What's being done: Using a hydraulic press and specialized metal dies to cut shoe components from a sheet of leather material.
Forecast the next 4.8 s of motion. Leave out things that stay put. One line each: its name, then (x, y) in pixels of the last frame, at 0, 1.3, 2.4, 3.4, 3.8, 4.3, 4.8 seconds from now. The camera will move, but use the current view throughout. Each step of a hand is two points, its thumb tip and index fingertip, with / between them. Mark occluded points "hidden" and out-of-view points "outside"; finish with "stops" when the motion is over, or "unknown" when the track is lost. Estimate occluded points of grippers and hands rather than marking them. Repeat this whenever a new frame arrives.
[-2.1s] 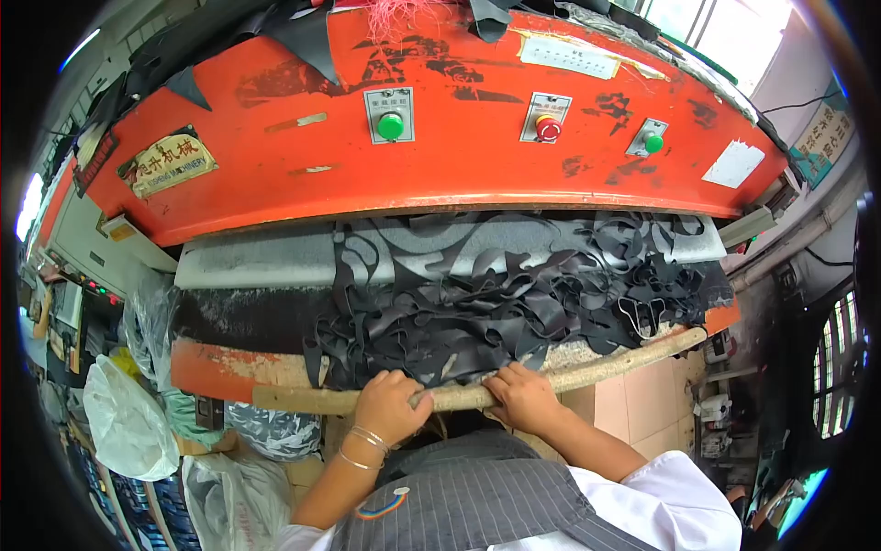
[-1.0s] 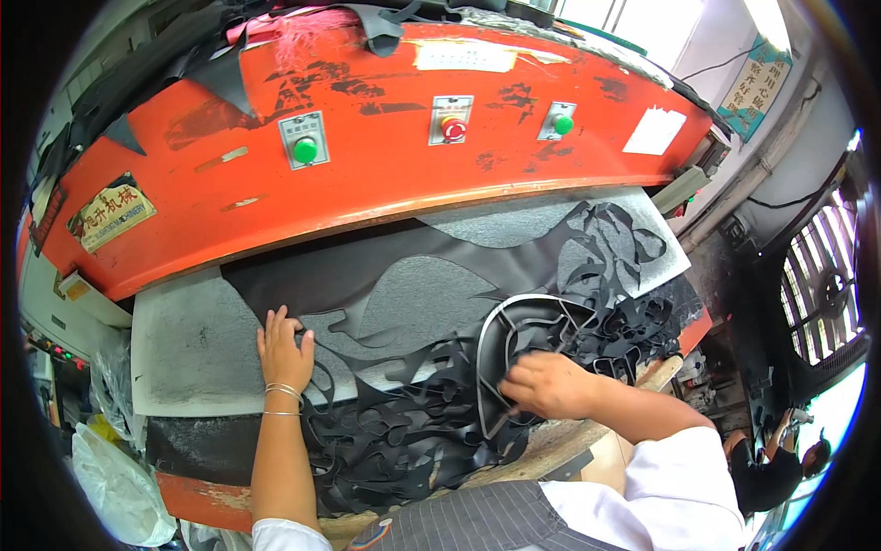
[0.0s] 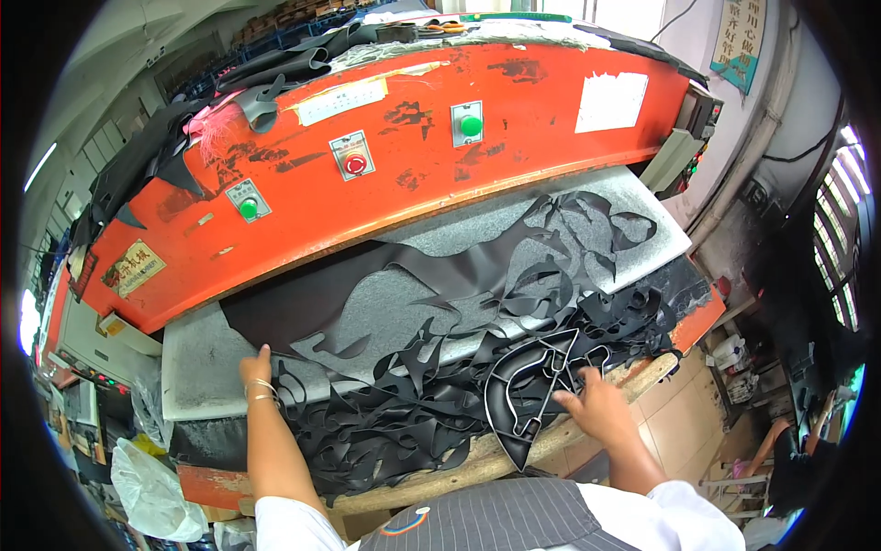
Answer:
large curved metal cutting die: (530, 390) (476, 285) (419, 299) (429, 304) stops
black leather sheet: (392, 269) (337, 306) stops
left hand: (268, 350)/(255, 358) (418, 330)/(406, 304) (465, 412)/(459, 375) (391, 325)/(374, 293) (398, 329)/(377, 296) (379, 339)/(359, 302) (384, 337)/(364, 300)
right hand: (555, 398)/(584, 368) (517, 264)/(512, 250) (481, 258)/(476, 239) (492, 311)/(485, 275) (494, 308)/(493, 286) (478, 314)/(477, 291) (483, 315)/(483, 293)

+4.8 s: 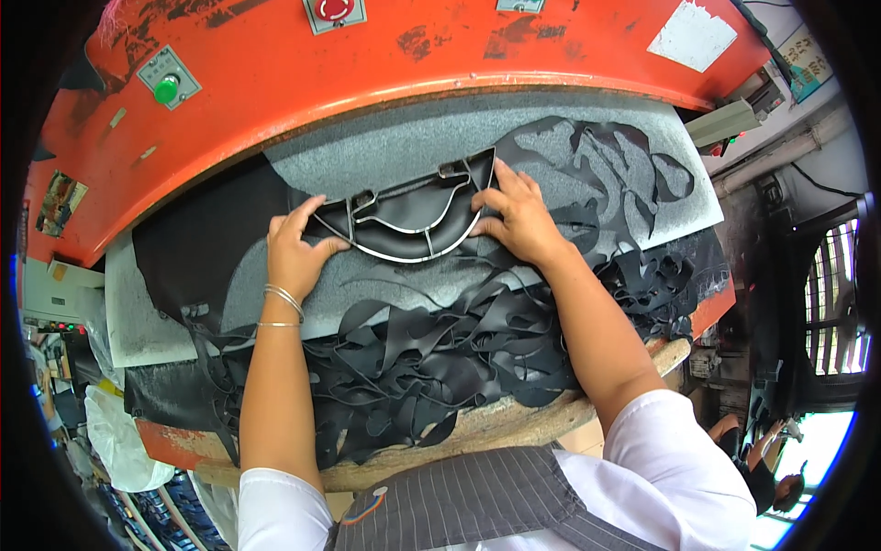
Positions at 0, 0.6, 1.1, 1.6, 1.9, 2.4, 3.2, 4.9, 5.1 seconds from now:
large curved metal cutting die: (410, 215) (405, 205) (533, 338) (497, 389) (497, 389) (497, 389) (501, 383) (315, 224) (317, 207)
black leather sheet: (282, 214) (282, 214) (282, 214) (282, 214) (324, 216) (379, 207) (342, 228) stops
left hand: (344, 248)/(321, 200) (338, 237)/(311, 184) (403, 283)/(391, 239) (330, 308)/(313, 277) (260, 322)/(233, 299) (355, 348)/(329, 308) (330, 343)/(318, 304) (274, 296)/(234, 259) (276, 292)/(237, 253)
right hand: (473, 232)/(477, 205) (472, 220)/(474, 194) (603, 338)/(603, 321) (543, 236)/(540, 188) (498, 157)/(499, 138) (634, 208)/(640, 197) (556, 420)/(534, 404) (372, 234)/(377, 188) (368, 225)/(377, 186)

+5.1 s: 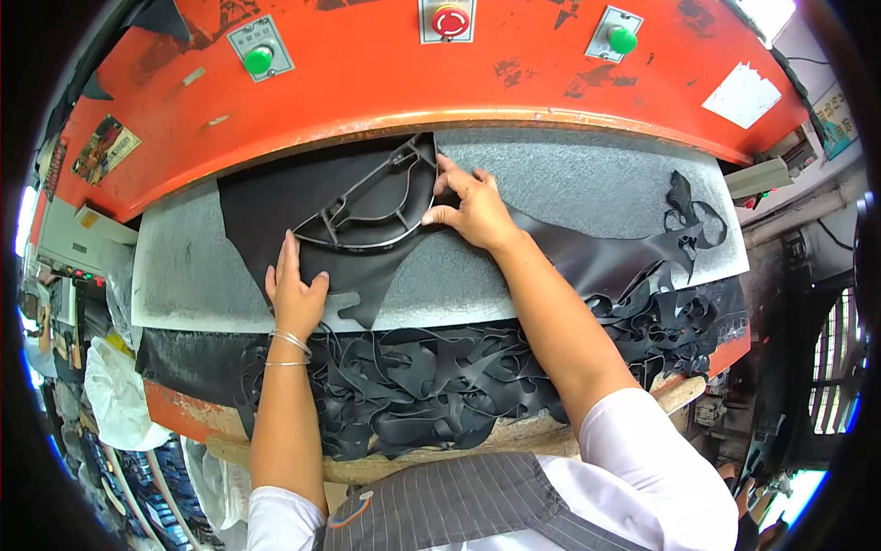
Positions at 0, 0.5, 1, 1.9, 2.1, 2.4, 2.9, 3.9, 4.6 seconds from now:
large curved metal cutting die: (374, 202) (382, 210) (385, 224) (385, 224) (385, 224) (385, 224) (397, 215) (545, 323) (385, 477)
curved cut leather piece: hidden hidden hidden hidden hidden hidden hidden (504, 366) (368, 486)
sliding press table with wooden handle: (443, 317) (443, 317) (443, 317) (414, 324) (417, 319) (410, 314) (403, 316) stops
left hand: (319, 278)/(285, 234) (320, 277)/(290, 235) (313, 266)/(287, 233) (406, 430)/(396, 427) (411, 424)/(403, 422) (410, 433)/(405, 426) (324, 246)/(318, 220) (492, 375)/(477, 333) (345, 492)/(363, 493)
right hand: (423, 227)/(437, 193) (426, 247)/(441, 215) (517, 191)/(546, 151) (463, 438)/(467, 397) (457, 435)/(457, 410) (469, 439)/(462, 414) (387, 269)/(384, 240) (533, 392)/(540, 363) (433, 523)/(423, 494)

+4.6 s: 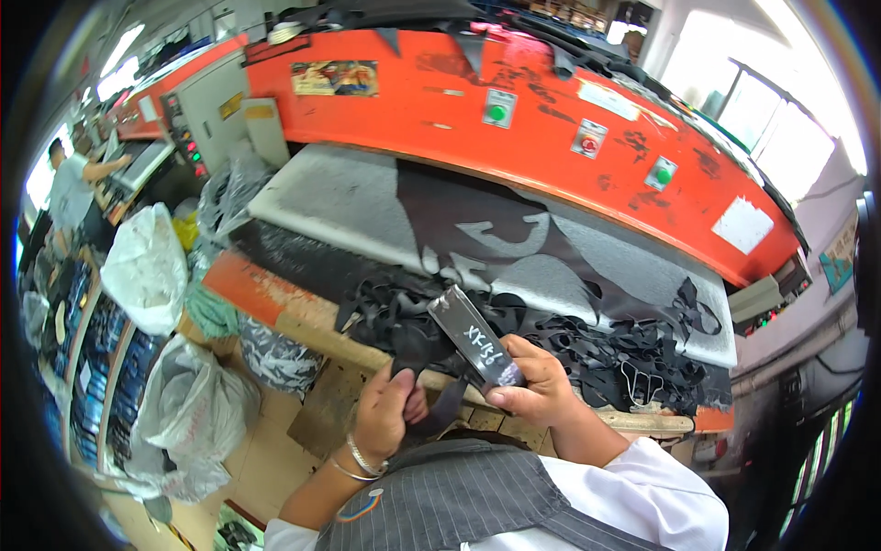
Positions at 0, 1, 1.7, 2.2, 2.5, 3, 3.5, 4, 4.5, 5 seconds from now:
large curved metal cutting die: (475, 340) hidden (462, 228) (466, 233) (474, 236) (468, 233) (475, 237) (464, 229) stops
sliding press table with wooden handle: (475, 303) (475, 303) (475, 303) (475, 303) (475, 303) (475, 303) (475, 303) (475, 303) (475, 303) (473, 327)
left hand: (401, 375)/(410, 389) outside (237, 373)/(232, 367) (407, 264)/(402, 248) (411, 279)/(404, 255) (403, 280)/(395, 257) (413, 283)/(406, 257) (405, 273)/(394, 243) (479, 163)/(473, 166) (424, 359)/(416, 359)
right hand: (489, 405)/(484, 383) (556, 339)/(539, 335) (508, 222)/(509, 223) (508, 227)/(513, 229) (529, 261)/(530, 236) (532, 257)/(530, 235) (539, 259)/(534, 238) (551, 245)/(564, 221) (706, 214)/(726, 223) (703, 228)/(726, 233)

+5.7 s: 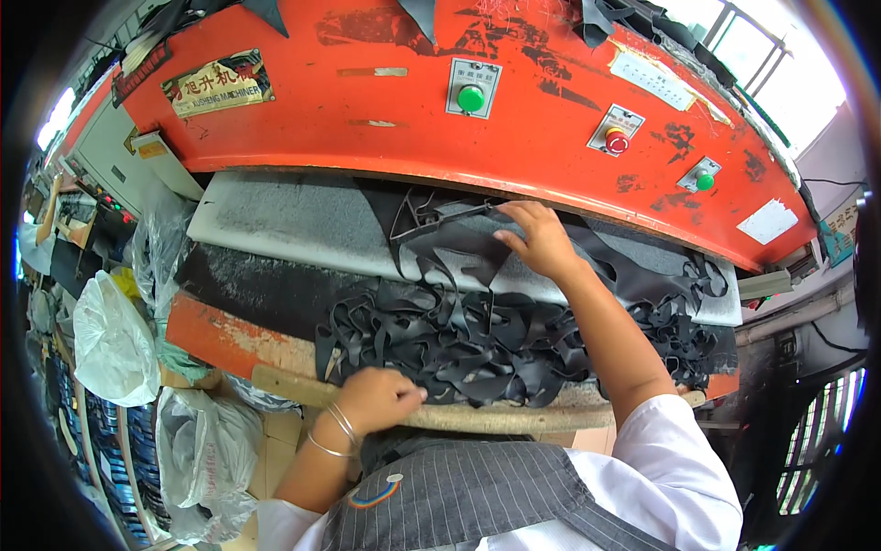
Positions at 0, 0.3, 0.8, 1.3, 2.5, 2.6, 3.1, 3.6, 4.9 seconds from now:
large curved metal cutting die: (440, 214) (446, 215) (632, 244) (516, 348) (521, 369) stops
black leather sheet: (482, 245) (482, 245) (482, 245) (482, 245) (552, 236) (547, 234) (549, 217) stops
left hand: (421, 387)/(416, 385) (390, 213)/(394, 199) (402, 204)/(403, 185) (362, 183)/(362, 166) (526, 262)/(516, 226) (525, 262)/(517, 226) (341, 267)/(330, 264) (401, 261)/(396, 247) (433, 265)/(426, 225)
right hand: (498, 233)/(502, 210) (464, 233)/(463, 219) (639, 276)/(644, 267) (517, 382)/(520, 369) (633, 363)/(638, 335) (648, 358)/(653, 333) (679, 337)/(684, 322) (657, 107)/(659, 92) (467, 262)/(470, 242)

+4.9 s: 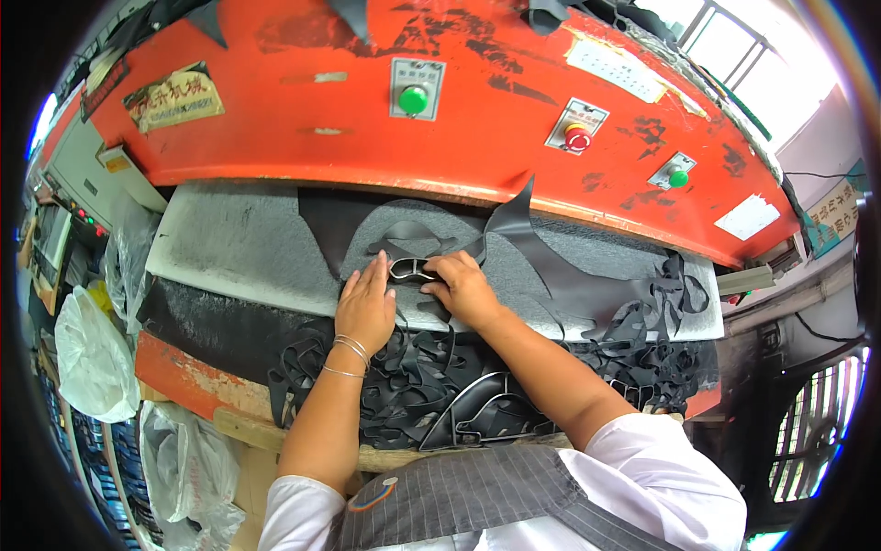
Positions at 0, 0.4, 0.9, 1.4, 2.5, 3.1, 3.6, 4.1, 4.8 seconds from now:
black leather sheet: (502, 241) (502, 241) (502, 241) (502, 241) (502, 241) (495, 220) (514, 248) (490, 228) (482, 244)
small metal cutting die: (409, 269) (404, 265) hidden hidden (415, 218) (540, 253) (562, 286) (503, 239) (500, 236)
sliding press table with wooden handle: (434, 328) (434, 328) (434, 328) (452, 354) (478, 315) stops
left hand: (390, 294)/(380, 253) (383, 293)/(378, 273) (396, 233)/(391, 237) (401, 431)/(389, 434) (442, 341)/(438, 299) (468, 217)/(455, 186) (493, 246)/(477, 244) (469, 253)/(476, 230) (472, 255)/(481, 238)
right hand: (426, 290)/(428, 269) (416, 286)/(418, 253) (680, 238)/(705, 222) (493, 458)/(487, 439) (407, 235)/(417, 225) (536, 261)/(554, 243) (556, 296)/(570, 282) (501, 257)/(518, 230) (481, 263)/(510, 235)

